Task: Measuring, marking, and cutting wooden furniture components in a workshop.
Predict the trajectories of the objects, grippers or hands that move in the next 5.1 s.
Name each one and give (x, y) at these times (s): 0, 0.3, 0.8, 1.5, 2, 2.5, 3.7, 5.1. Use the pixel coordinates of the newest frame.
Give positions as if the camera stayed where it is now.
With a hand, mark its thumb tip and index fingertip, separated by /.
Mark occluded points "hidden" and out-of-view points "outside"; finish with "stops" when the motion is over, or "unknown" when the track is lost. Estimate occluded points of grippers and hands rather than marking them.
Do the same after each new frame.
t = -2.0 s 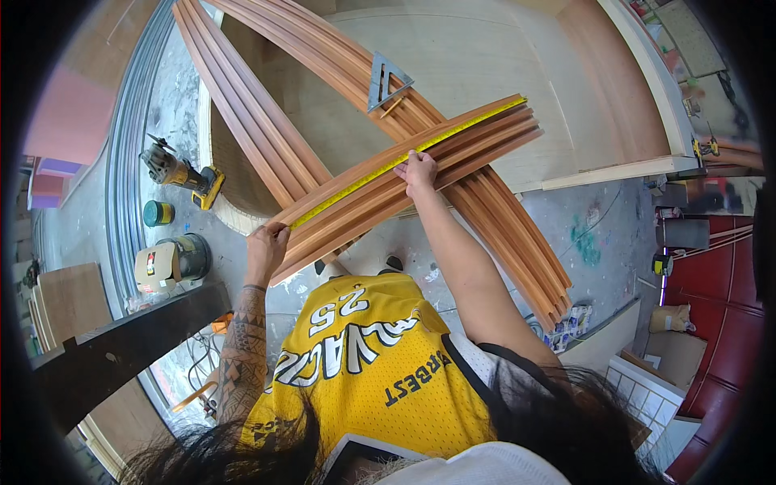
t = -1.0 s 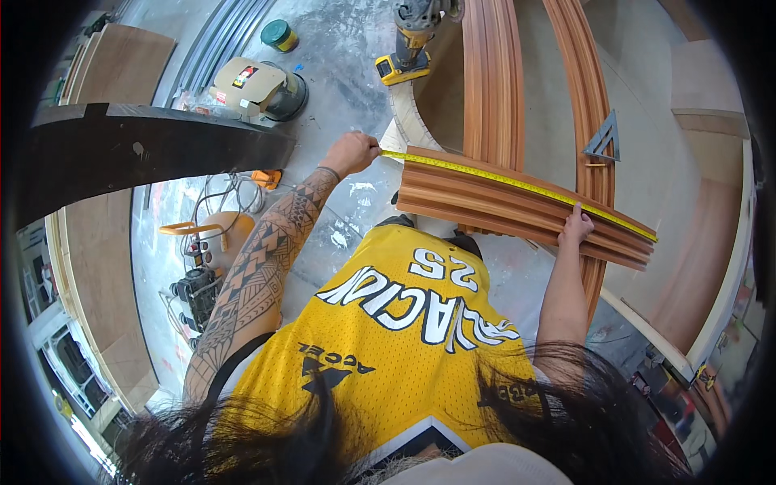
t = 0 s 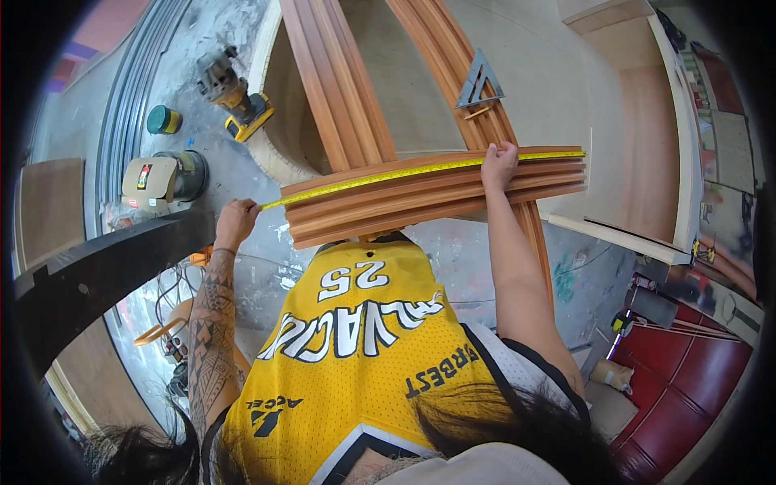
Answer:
tape measure with yellow blade: (258, 209) (252, 213) (261, 224) (292, 207) (298, 201) (298, 199) (297, 194) (308, 150)
yellow pencil: (479, 113) (474, 116) (444, 134) (314, 179) (316, 181) (316, 179) (318, 175) (495, 142)
short fluted wooden panel: (443, 190) (443, 190) (443, 190) (443, 190) (443, 190) (443, 190) (443, 190) (423, 191)
left hand: (259, 204)/(255, 205) (252, 207)/(247, 210) (254, 221)/(252, 222) (284, 204)/(281, 205) (291, 198)/(288, 197) (290, 195)/(287, 193) (290, 191)/(286, 190) (319, 149)/(316, 143)
right hand: (492, 143)/(503, 144) (476, 124)/(471, 111) (444, 134)/(441, 127) (310, 184)/(310, 183) (315, 183)/(317, 180) (314, 181)/(316, 178) (318, 174)/(317, 171) (481, 128)/(476, 137)

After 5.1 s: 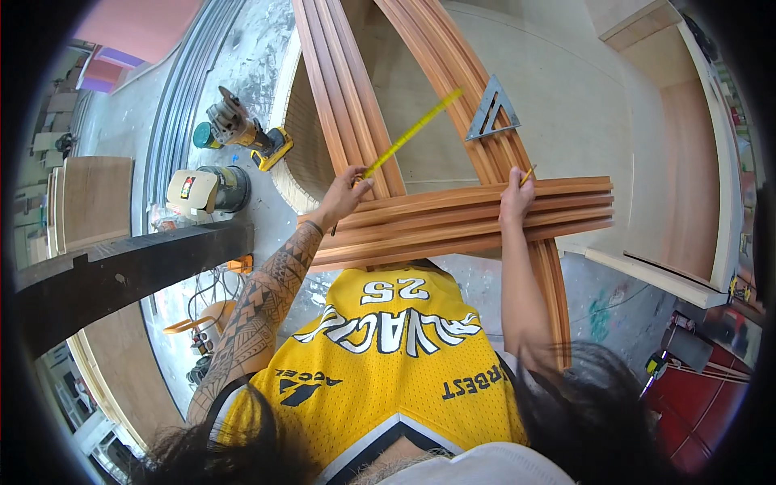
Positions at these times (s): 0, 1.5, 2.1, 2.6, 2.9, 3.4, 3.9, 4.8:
tape measure with yellow blade: (360, 178) (475, 173) stops
yellow pencil: (527, 175) hidden hidden hidden hidden (314, 320) (281, 271) (297, 305)
gray metal speed square: (492, 113) hidden (301, 251) (299, 268) (295, 269) (305, 270) (306, 272) (306, 277)
short fluted wooden panel: (463, 222) (419, 237) stops
left hand: (372, 177)/(368, 172) (350, 177)/(350, 162) (268, 289)/(271, 284) (315, 278)/(319, 273) (309, 284)/(311, 283) (291, 308)/(290, 299) (279, 283)/(278, 276) (295, 322)/(296, 311)
right hand: (516, 163)/(512, 172) (360, 189)/(362, 182) (295, 219)/(297, 207) (295, 235)/(302, 228) (326, 233)/(324, 227) (336, 234)/(332, 227) (337, 237)/(333, 231) (336, 241)/(335, 235)

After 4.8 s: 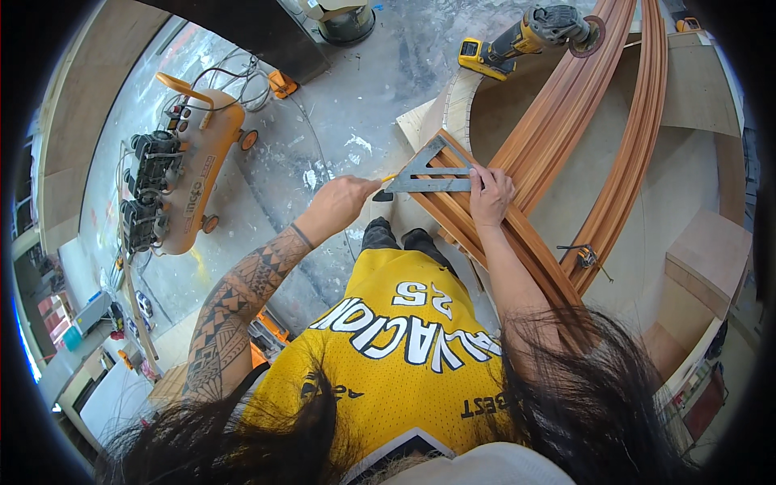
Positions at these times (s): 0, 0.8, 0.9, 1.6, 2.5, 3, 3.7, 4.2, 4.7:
yellow pencil: (387, 178) (425, 146) (424, 145) (384, 183) (385, 174) hidden hidden (576, 215) (597, 231)
gray metal speed square: (433, 171) (437, 172) (437, 171) (431, 174) (426, 177) (548, 154) (551, 326) (487, 346) (490, 350)
left hand: (366, 189)/(378, 180) (411, 156)/(420, 144) (411, 156)/(421, 144) (365, 193)/(376, 183) (365, 176)/(378, 168) (296, 230)/(294, 230) (324, 204)/(324, 201) (566, 212)/(571, 206) (593, 222)/(594, 214)
right hand: (473, 169)/(475, 163) (472, 171)/(473, 164) (472, 171)/(473, 163) (470, 171)/(473, 167) (468, 173)/(472, 169) (560, 186)/(559, 184) (527, 339)/(530, 335) (471, 368)/(470, 368) (485, 368)/(485, 373)

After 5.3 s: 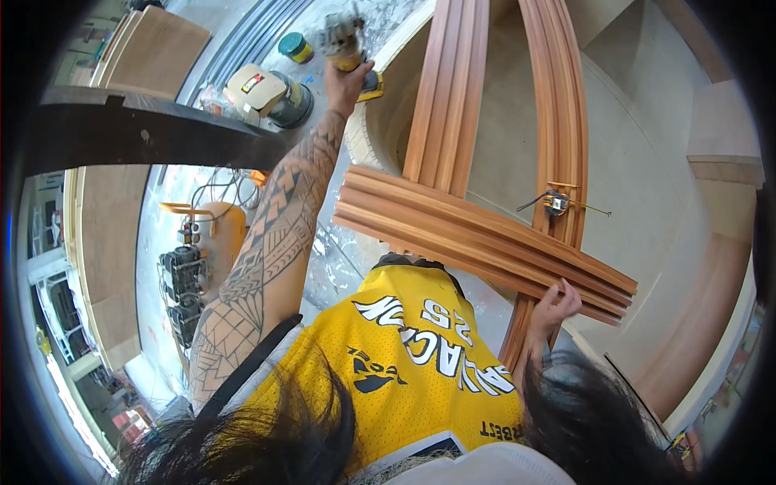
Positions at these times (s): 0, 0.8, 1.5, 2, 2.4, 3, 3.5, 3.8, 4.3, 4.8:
yellow cordless angle grinder: (348, 58) (265, 209) (305, 206) (312, 198) stops
left hand: (376, 61)/(354, 49) (294, 212)/(284, 199) (321, 218)/(313, 192) (325, 211)/(317, 184) stops

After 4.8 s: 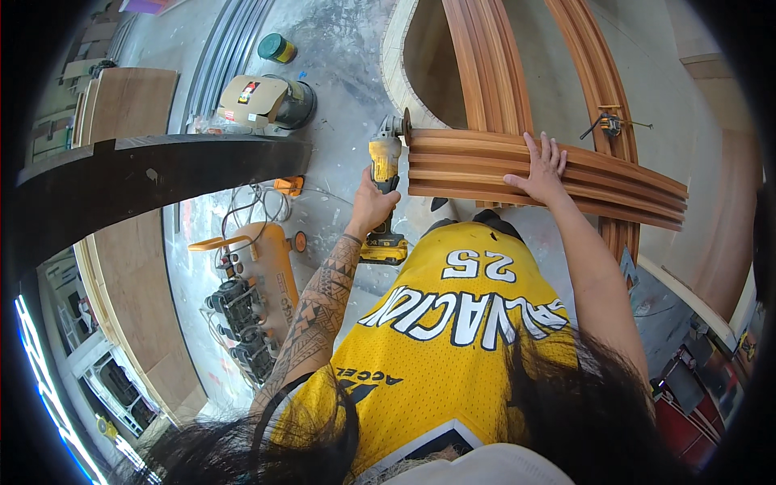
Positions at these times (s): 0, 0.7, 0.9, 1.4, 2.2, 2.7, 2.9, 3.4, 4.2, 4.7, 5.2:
yellow cordless angle grinder: (386, 173) (386, 179) (386, 179) (384, 184) (385, 189) (386, 194) (386, 196) (386, 199) (389, 206) (390, 209) (391, 212)
left hand: (396, 190)/(376, 164) (397, 196)/(379, 172) (397, 196)/(379, 172) (395, 201)/(376, 175) (395, 206)/(375, 181) (395, 211)/(375, 184) unknown

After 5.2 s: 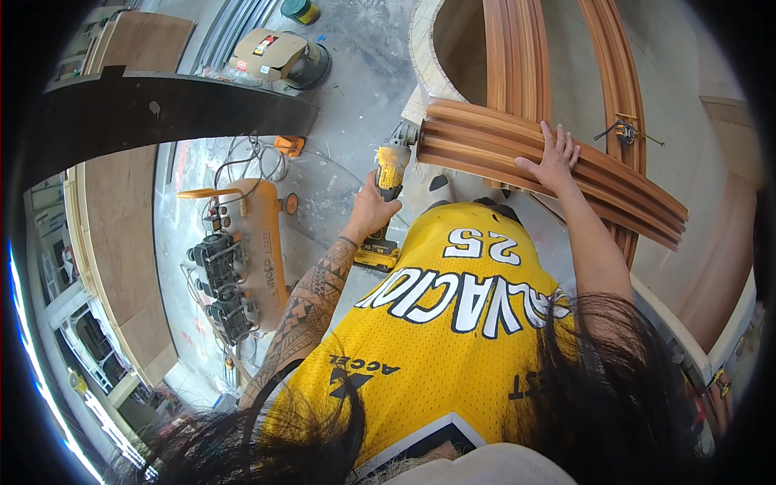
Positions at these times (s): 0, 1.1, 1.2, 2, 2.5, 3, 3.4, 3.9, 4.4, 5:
yellow cordless angle grinder: (389, 181) (392, 187) (393, 188) (387, 183) (358, 121) (395, 24) (511, 38) (573, 106) (625, 213) (603, 307)
short fluted wooden panel: (555, 164) (557, 161) (557, 162) (561, 166) (564, 168) (574, 164) (574, 164) (574, 164) (574, 164) (569, 160)
left hand: (396, 199)/(375, 168) (399, 206)/(379, 176) (400, 208)/(379, 178) (400, 200)/(374, 170) (382, 133)/(360, 119) (422, 29)/(398, 11) (534, 56)/(524, 34) (582, 140)/(588, 121) (607, 226)/(626, 203) (530, 151)/(542, 101)

